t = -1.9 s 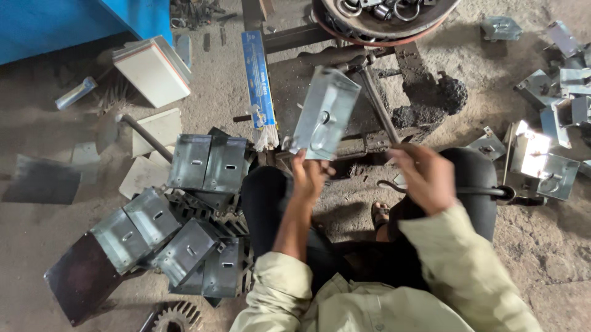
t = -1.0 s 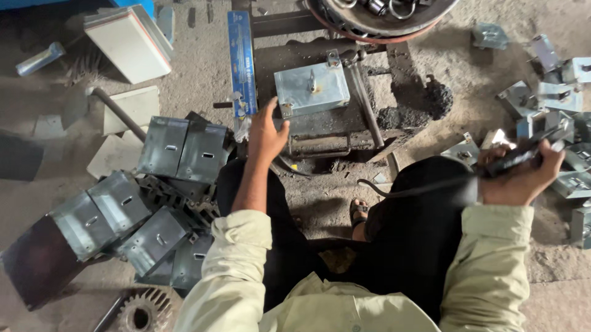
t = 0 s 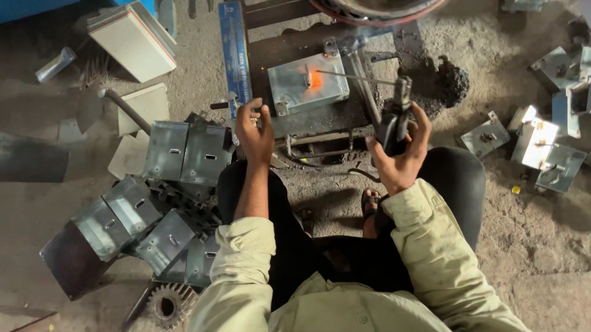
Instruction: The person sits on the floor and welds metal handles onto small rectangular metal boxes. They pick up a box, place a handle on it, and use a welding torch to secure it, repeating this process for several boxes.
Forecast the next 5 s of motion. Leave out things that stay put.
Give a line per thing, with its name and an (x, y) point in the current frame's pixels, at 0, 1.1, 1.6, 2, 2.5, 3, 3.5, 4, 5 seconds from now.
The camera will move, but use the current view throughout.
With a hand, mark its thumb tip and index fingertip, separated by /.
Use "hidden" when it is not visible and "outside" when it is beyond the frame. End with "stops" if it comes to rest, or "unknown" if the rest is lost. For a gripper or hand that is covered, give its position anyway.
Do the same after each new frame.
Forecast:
black welding electrode holder: (395, 120) (396, 111) (397, 111) (396, 111) (393, 110) (407, 119) (285, 158) (283, 159) (272, 147)
left hand: (264, 107)/(260, 100) (258, 105)/(256, 99) (258, 106)/(257, 100) (259, 106)/(258, 101) (260, 105)/(258, 99) (231, 102)/(231, 98) (213, 114)/(220, 106) (218, 113)/(225, 102) (219, 111)/(227, 103)
right hand: (370, 137)/(415, 102) (370, 130)/(407, 97) (372, 130)/(408, 95) (373, 129)/(407, 93) (375, 126)/(406, 90) (385, 147)/(438, 97) (299, 188)/(293, 144) (295, 181)/(282, 144) (295, 175)/(271, 131)

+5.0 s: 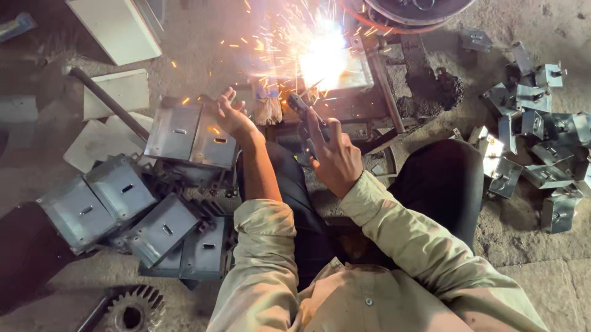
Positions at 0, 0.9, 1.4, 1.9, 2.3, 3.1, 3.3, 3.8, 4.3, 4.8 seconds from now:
galvanized metal box with ring handle: (336, 72) (336, 72) (336, 72) (329, 86) (326, 88) (521, 133) stops
black welding electrode holder: (309, 124) (307, 122) (423, 120) (484, 217) stops
galvanized metal box with slot: (163, 229) (163, 229) (163, 229) (163, 229) (163, 229) (163, 229) (163, 229) (134, 254) (149, 208) (317, 116)
left hand: (224, 97)/(230, 92) (219, 97)/(226, 90) (249, 92)/(247, 78) (301, 120)/(281, 63) (305, 113)/(282, 77) (334, 175)/(333, 154) (177, 231)/(160, 218) (160, 272)/(144, 262) (105, 228)/(110, 221) (313, 135)/(312, 121)
right hand: (314, 159)/(311, 109) (312, 158)/(311, 109) (395, 152)/(441, 124) (490, 224)/(478, 227) (468, 195)/(468, 192) (353, 241)/(351, 235) (346, 223)/(337, 213) (325, 213)/(321, 200) (330, 202)/(323, 190) (338, 195)/(334, 181)

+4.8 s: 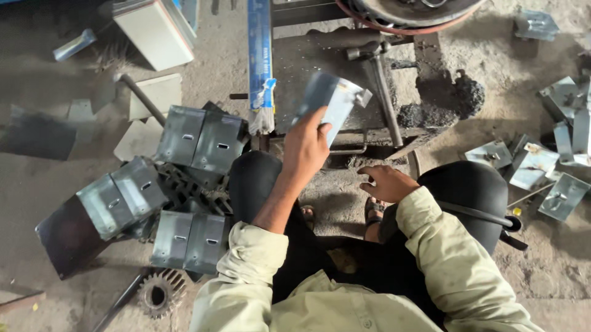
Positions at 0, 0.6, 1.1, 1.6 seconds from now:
galvanized metal box with slot: (328, 106) (339, 132) stops
left hand: (324, 125)/(324, 110) (352, 162)/(351, 154) (396, 73)/(398, 41) (371, 17)/outside
right hand: (361, 186)/(360, 171) (353, 190)/(356, 176) (332, 209)/(329, 206) (335, 216)/(329, 203)

